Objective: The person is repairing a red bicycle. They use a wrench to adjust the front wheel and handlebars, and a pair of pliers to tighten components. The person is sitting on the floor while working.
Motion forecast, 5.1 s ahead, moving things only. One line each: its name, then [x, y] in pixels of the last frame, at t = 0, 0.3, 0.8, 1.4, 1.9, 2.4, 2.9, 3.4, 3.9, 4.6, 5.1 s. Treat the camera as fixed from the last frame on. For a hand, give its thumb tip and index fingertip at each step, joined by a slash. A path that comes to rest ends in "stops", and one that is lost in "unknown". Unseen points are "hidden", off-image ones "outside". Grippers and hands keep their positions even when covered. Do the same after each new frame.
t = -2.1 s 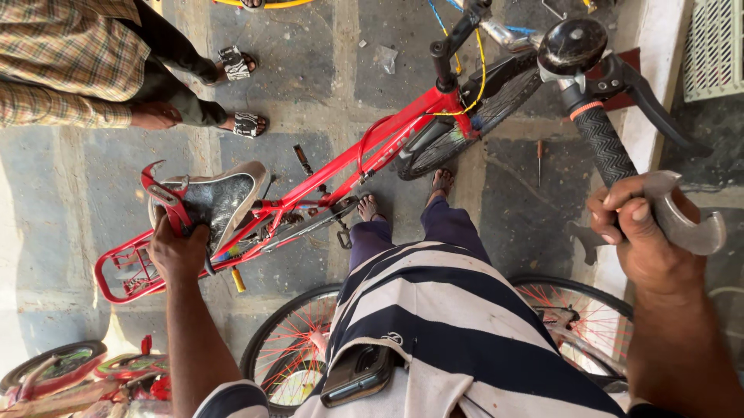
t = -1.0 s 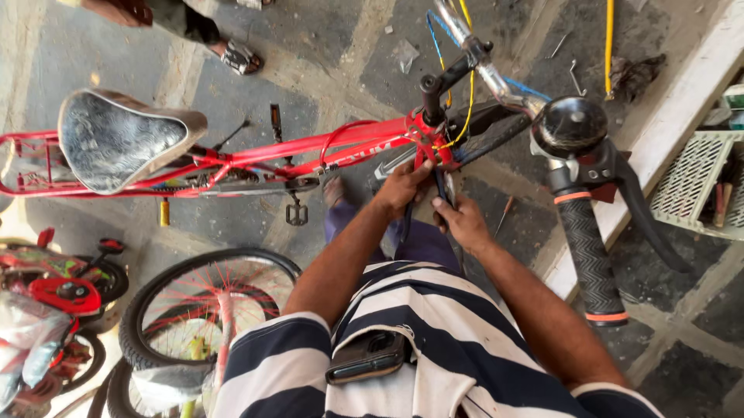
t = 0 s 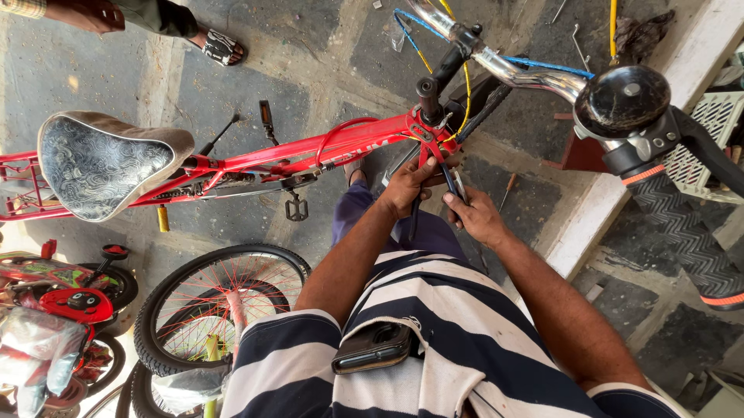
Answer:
large silver open-ended wrench: [458, 187] [459, 186] [460, 186] [484, 203] [523, 185] [503, 116] [498, 94] [475, 106] [485, 115] [484, 53] [483, 54]
left hand: [434, 158]/[446, 156] [435, 156]/[448, 152] [436, 156]/[448, 150] [438, 174]/[455, 168] [438, 174]/[461, 172] [448, 179]/[461, 172] [444, 176]/[461, 171] [445, 175]/[460, 170] [446, 180]/[462, 176] [440, 176]/[460, 172] [439, 177]/[460, 173]
right hand: [445, 195]/[450, 210] [446, 194]/[450, 208] [447, 194]/[450, 206] [476, 210]/[482, 222] [521, 193]/[527, 196] [510, 118]/[523, 121] [511, 93]/[516, 77] [479, 110]/[496, 106] [479, 128]/[499, 113] [458, 61]/[470, 44] [462, 68]/[473, 55]

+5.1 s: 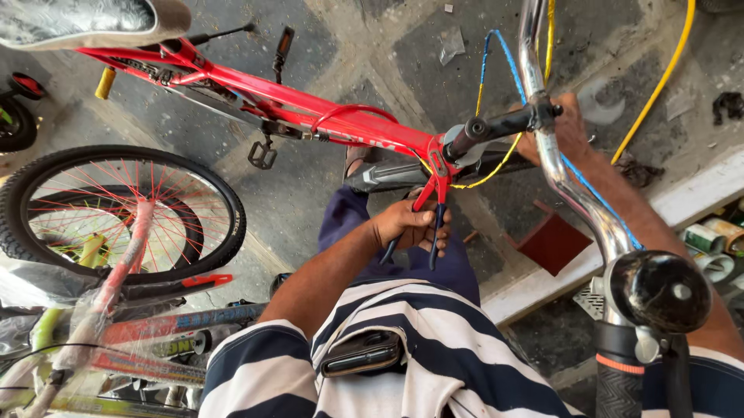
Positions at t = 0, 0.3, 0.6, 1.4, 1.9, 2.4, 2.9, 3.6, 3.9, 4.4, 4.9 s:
red bicycle: [317, 111] [317, 111] [317, 111] [317, 111] [317, 111] [317, 111] [315, 143] [327, 154] [322, 154] [308, 183] [307, 196]
red pliers with dark blue handles: [435, 190] [434, 188] [433, 189] [435, 198] [364, 200] [470, 315] [419, 368] outside outside outside outside
large silver open-ended wrench: [529, 121] [535, 125] [537, 131] [536, 151] [522, 230] [522, 327] [442, 364] outside outside outside outside
left hand: [428, 214]/[447, 220] [429, 216]/[447, 219] [427, 218]/[445, 218] [432, 202]/[456, 221] [364, 225]/[360, 212] [489, 377]/[519, 338] outside outside outside outside outside
right hand: [504, 122]/[518, 115] [507, 126]/[519, 122] [507, 131]/[517, 129] [512, 139]/[518, 143] [515, 243]/[506, 246] [473, 312]/[464, 308] [412, 355]/[412, 360] outside outside outside outside

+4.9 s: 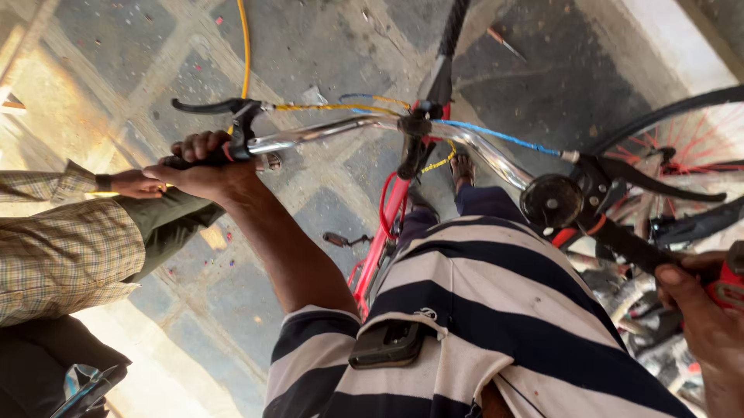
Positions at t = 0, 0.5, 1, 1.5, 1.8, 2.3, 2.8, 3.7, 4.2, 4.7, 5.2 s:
red bicycle: [387, 221] [387, 211] [337, 178] [325, 189] [328, 184] [317, 190] [326, 194] [271, 187] [271, 195] [271, 189] [273, 189]
red pliers with dark blue handles: [728, 284] [738, 247] [541, 118] [579, 107] [536, 91] [409, 104] [373, 115] outside outside outside outside
large silver open-ended wrench: [671, 284] [686, 287] [564, 96] [559, 91] [529, 42] [434, 73] [363, 97] [394, 73] [386, 73] [384, 71] [377, 75]
left hand: [143, 176]/[179, 157] [140, 170]/[179, 149] [282, 126]/[289, 125] [402, 70]/[416, 68] [396, 50]/[406, 52] [430, 10]/[365, 3] [390, 97]/[350, 93] outside outside outside outside
right hand: [669, 267]/[681, 273] [676, 228]/[689, 237] [506, 110]/[496, 104] [524, 107]/[530, 94] [516, 90]/[514, 86] [430, 117]/[427, 122] [390, 124]/[391, 133] [391, 71]/[410, 77] [383, 72]/[401, 73] [388, 74]/[404, 75] [379, 79]/[396, 79]

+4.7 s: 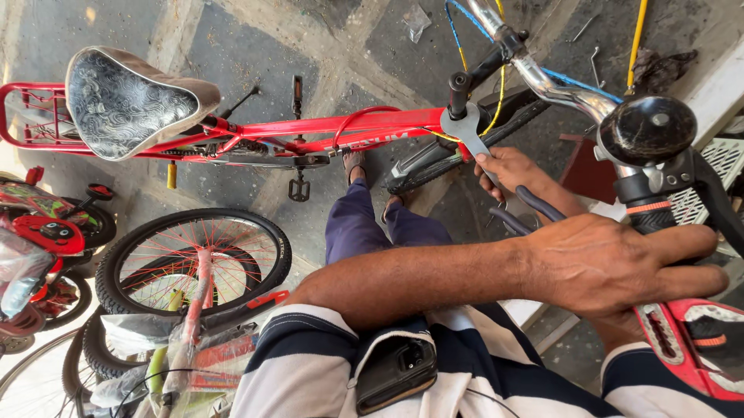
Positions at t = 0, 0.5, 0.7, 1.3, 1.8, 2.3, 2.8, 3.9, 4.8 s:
red bicycle: [337, 129] [336, 128] [337, 128] [332, 136] [334, 132] [329, 132] [343, 144] [498, 104] [485, 104]
red pliers with dark blue handles: [651, 316] [637, 319] [635, 320] [642, 314] [635, 314] [625, 317] [586, 325] [570, 356] [561, 353]
large silver open-ended wrench: [480, 152] [477, 151] [476, 151] [484, 164] [479, 162] [476, 165] [472, 165] [444, 186] [448, 192]
left hand: [668, 334]/[708, 285] [654, 351]/[693, 289] [655, 342]/[692, 286] [665, 337]/[705, 283] [668, 334]/[690, 289] [641, 333]/[673, 293] [587, 365]/[640, 293] [613, 329]/[577, 330] [596, 313]/[567, 319]
right hand: [477, 158]/[480, 174] [474, 155]/[476, 172] [472, 154]/[475, 171] [494, 188]/[485, 197] [488, 187]/[486, 198] [482, 191]/[480, 201] [473, 187]/[466, 197] [443, 215]/[433, 213] [439, 216]/[441, 214]

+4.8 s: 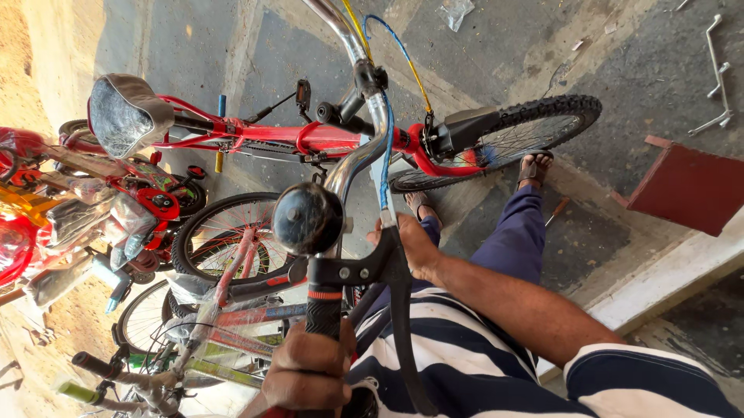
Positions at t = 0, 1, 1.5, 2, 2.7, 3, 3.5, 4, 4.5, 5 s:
red bicycle: [312, 139] [196, 202] [206, 192] [214, 187] [190, 203] [189, 211] [155, 253] [185, 236] [216, 164] [226, 204]
red pliers with dark blue handles: [279, 412] [365, 411] [374, 413] [400, 400] [352, 403] [380, 409] [337, 392] [207, 189] outside outside
large silver open-ended wrench: [387, 209] [487, 135] [438, 172] [438, 166] [408, 181] [431, 184] outside [442, 388] outside outside
left hand: [356, 382]/[336, 379] outside/[377, 388] outside/[391, 386] [416, 417]/[421, 382] outside/[368, 383] outside/[395, 378] outside/[349, 379] [212, 172]/[228, 156] outside outside
right hand: [371, 234]/[378, 231] [498, 160]/[522, 158] [444, 202]/[448, 202] [450, 184]/[454, 201] [410, 198]/[408, 207] [435, 201]/[436, 217] [546, 375]/[567, 309] [385, 371]/[394, 314] [315, 399]/[329, 382] outside

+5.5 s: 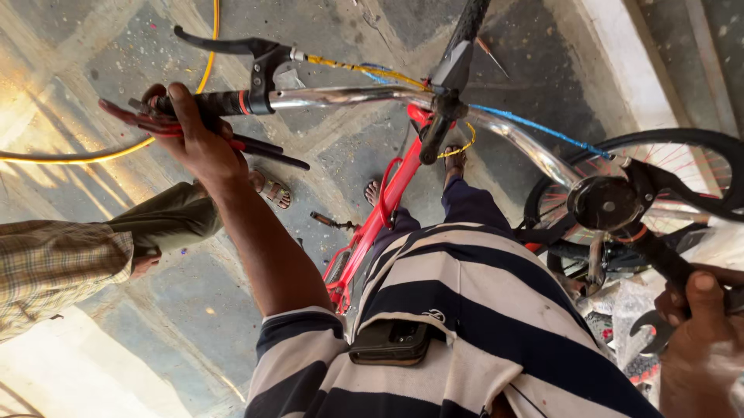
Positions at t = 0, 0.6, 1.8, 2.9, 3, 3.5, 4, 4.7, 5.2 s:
red bicycle: [384, 209] [400, 195] [418, 192] [427, 201] [428, 199] [420, 194] [396, 194] [393, 200] [400, 196]
red pliers with dark blue handles: [198, 135] [203, 126] [187, 142] [204, 147] [198, 135] [196, 141] [223, 174] [695, 226] [650, 211]
large silver open-ended wrench: [697, 316] [708, 303] [688, 307] [674, 320] [672, 326] [682, 318] [706, 256] outside [472, 140]
left hand: [156, 84]/[158, 85] [174, 72]/[174, 75] [156, 92]/[160, 96] [181, 92]/[160, 92] [180, 80]/[163, 84] [176, 87]/[163, 91] [221, 138]/[218, 145] [697, 199]/[736, 165] [693, 190]/[703, 172]
right hand: [700, 271]/[691, 281] [693, 268]/[691, 279] [697, 254]/[694, 255] [711, 268]/[691, 272] [708, 268]/[691, 283] [712, 253]/[702, 261] [691, 227]/[683, 239] [686, 166]/[683, 168] [478, 152]/[476, 150]

